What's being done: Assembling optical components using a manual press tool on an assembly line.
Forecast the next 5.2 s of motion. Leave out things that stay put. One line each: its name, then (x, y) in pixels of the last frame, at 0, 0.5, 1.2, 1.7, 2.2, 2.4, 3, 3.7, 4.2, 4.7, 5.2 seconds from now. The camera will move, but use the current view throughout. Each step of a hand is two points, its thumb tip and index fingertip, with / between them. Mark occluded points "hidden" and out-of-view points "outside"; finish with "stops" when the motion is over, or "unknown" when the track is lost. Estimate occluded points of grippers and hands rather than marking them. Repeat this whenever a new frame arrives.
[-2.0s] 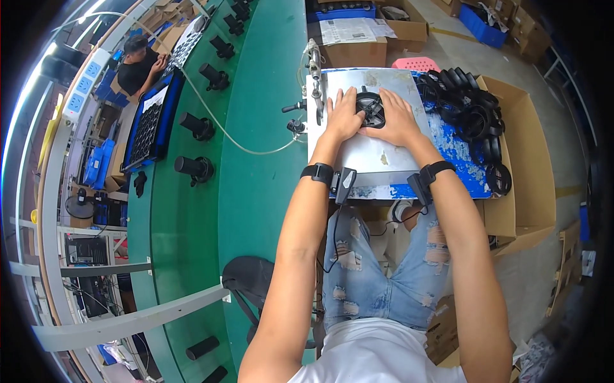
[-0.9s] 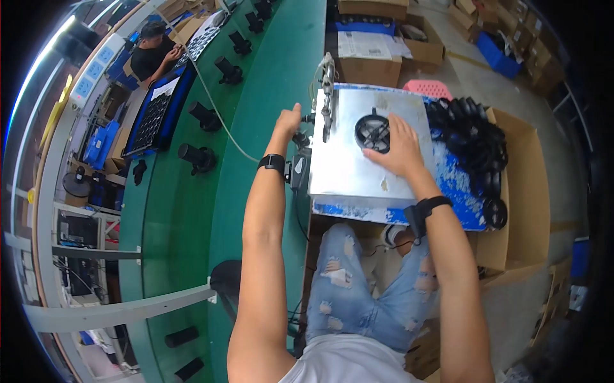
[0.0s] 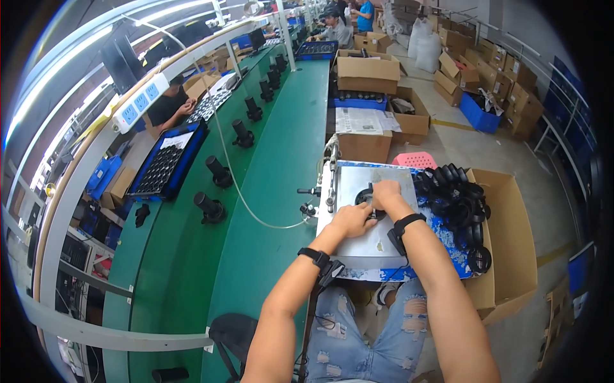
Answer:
left hand: (375, 223)/(368, 213) (381, 221)/(369, 217) (380, 222)/(368, 219) (370, 224)/(365, 211) (358, 221)/(351, 205) stops
right hand: (378, 201)/(379, 196) (383, 197)/(382, 192) (381, 197)/(381, 192) (388, 196)/(392, 199) (394, 199)/(397, 198) stops

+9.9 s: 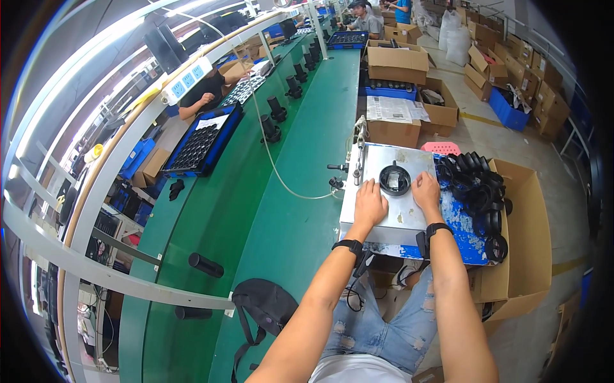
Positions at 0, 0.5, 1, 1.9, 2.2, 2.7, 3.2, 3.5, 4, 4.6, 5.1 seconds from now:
right hand: (416, 181)/(419, 181) (416, 181)/(419, 182) (414, 180)/(418, 181) outside outside outside outside outside outside outside (442, 292)/(437, 299)

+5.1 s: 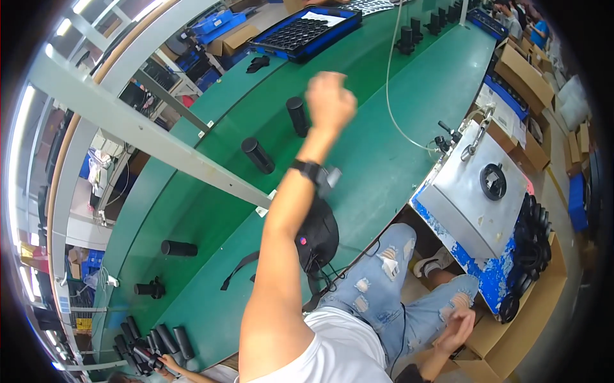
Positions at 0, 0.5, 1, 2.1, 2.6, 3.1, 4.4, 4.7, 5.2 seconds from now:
black plastic ring mount: (493, 182) (493, 182) (493, 182) (493, 182) (493, 182) (493, 182) (560, 128) (437, 108) (322, 116)
black perforated cylinder: (298, 116) (362, 136) (489, 243) (506, 171) (506, 171) (504, 171) (561, 118) (470, 164) (317, 102)
black valve lever: (445, 127) (445, 127) (445, 127) (445, 127) (445, 127) (445, 127) (425, 125) (443, 129) (443, 129)
left hand: (351, 101)/(348, 90) (355, 114)/(355, 108) (463, 231)/(470, 222) (454, 199)/(460, 183) (456, 202)/(461, 187) (454, 177)/(457, 173) (442, 118)/(435, 119) (460, 200)/(465, 148) (329, 103)/(310, 97)
right hand: (467, 314)/(458, 316) (465, 285)/(462, 284) (518, 236)/(504, 203) (502, 163)/(513, 160) (504, 165)/(509, 161) (498, 169)/(501, 168) (571, 124)/(567, 122) (455, 176)/(475, 142) (499, 311)/(501, 308)

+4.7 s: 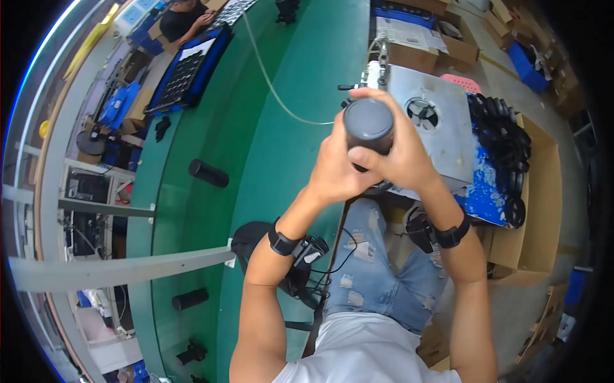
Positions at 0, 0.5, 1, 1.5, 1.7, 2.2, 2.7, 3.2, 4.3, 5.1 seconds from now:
black plastic ring mount: (318, 81) (233, 147) (247, 93) stops
black plastic ring mount: hidden hidden (506, 189) (479, 189) (484, 207) (459, 229) (447, 193) (424, 112) (420, 114) (420, 115)
black perforated cylinder: (368, 132) (221, 137) (235, 87) stops
left hand: (388, 167)/(364, 109) (232, 131)/(213, 135) (259, 134)/(248, 117) (351, 213)/(355, 206) (421, 208)/(418, 190) (456, 205)/(454, 202) (441, 185)/(436, 184) (418, 115)/(417, 93) (412, 112)/(411, 92) (337, 72)/(337, 75)
right hand: (360, 154)/(368, 97) (506, 227)/(506, 222) (495, 192)/(505, 190) (471, 201)/(477, 198) (471, 231)/(477, 224) (463, 231)/(472, 212) (446, 193)/(449, 189) (426, 117)/(431, 106) (432, 115)/(439, 105) (414, 132)/(441, 106)

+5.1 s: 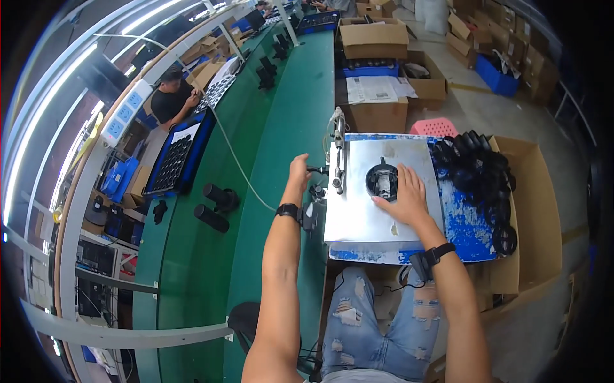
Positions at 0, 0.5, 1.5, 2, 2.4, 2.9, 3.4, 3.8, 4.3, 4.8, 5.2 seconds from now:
black perforated cylinder: (212, 218) (212, 218) (217, 216) (219, 215) (304, 265) (425, 241) (426, 223) (385, 166) stops
left hand: (304, 153)/(306, 155) (386, 201)/(384, 189) (218, 186)/(209, 180) (218, 209)/(205, 206) (275, 233)/(279, 215) (385, 275)/(390, 244) (376, 223)/(397, 237) (368, 215)/(365, 209) (368, 214)/(365, 209) (368, 216)/(365, 210) (341, 191)/(341, 189)
right hand: (380, 199)/(404, 165) (396, 176)/(397, 170) (420, 167)/(419, 174) (411, 172)/(413, 178) (380, 219)/(368, 217) (438, 245)/(416, 210) (457, 224)/(440, 178) (382, 161)/(386, 149) (385, 158)/(385, 144) (383, 158)/(388, 149) (386, 162)/(387, 156)

